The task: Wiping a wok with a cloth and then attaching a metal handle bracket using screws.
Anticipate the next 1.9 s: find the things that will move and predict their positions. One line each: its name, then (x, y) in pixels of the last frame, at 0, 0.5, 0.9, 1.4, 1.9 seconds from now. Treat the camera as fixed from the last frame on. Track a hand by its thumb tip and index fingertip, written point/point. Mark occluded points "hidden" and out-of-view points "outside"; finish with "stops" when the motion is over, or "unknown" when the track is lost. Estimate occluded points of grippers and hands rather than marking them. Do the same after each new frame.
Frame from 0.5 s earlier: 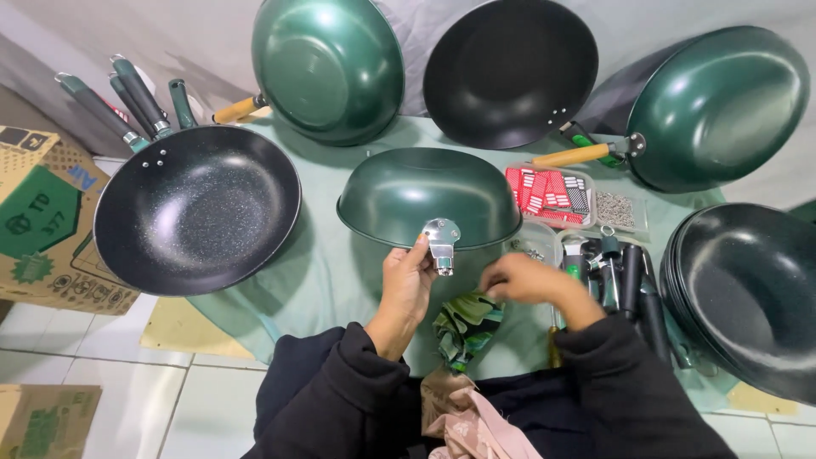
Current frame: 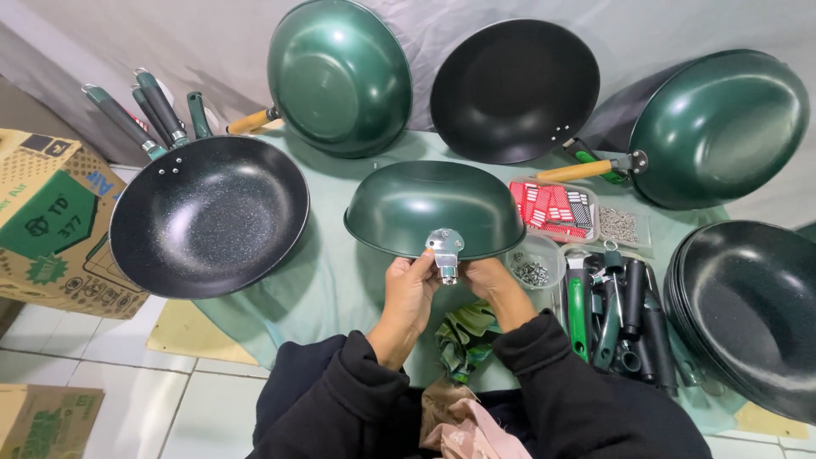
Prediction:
right hand: (442, 261)/(439, 238) (437, 251)/(428, 245) (443, 301)/(433, 295) (433, 285)/(427, 282) (474, 302)/(470, 297)

